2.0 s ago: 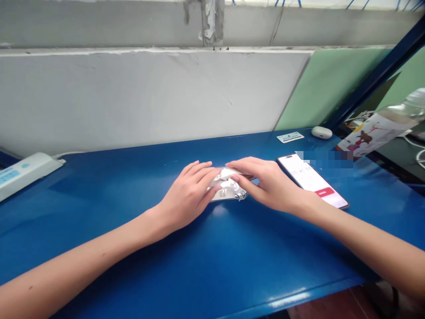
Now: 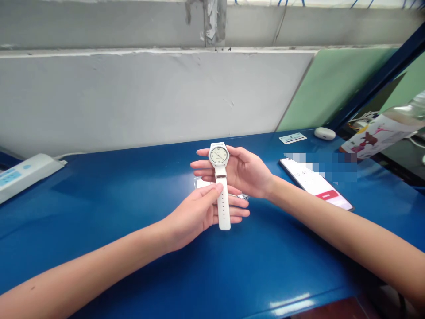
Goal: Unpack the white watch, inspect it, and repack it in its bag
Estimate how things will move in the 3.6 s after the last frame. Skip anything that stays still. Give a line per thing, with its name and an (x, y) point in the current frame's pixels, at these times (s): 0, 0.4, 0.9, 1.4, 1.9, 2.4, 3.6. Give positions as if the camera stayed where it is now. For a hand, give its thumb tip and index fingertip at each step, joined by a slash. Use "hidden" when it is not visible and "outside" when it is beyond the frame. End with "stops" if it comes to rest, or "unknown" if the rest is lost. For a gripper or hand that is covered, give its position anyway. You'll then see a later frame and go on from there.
white wristwatch: (219, 157) (222, 159) (221, 155) (226, 154) (225, 156) (238, 146) (222, 172)
left hand: (227, 182)/(241, 194) (228, 179)/(237, 187) (230, 179)/(243, 190) (239, 190)/(247, 194) (242, 192)/(247, 196) (245, 202)/(247, 183) (242, 189)/(248, 201)
right hand: (225, 147)/(198, 154) (218, 146)/(213, 154) (214, 154)/(202, 156) (218, 156)/(207, 149) (219, 156)/(205, 151) (242, 133)/(222, 135) (221, 153)/(206, 161)

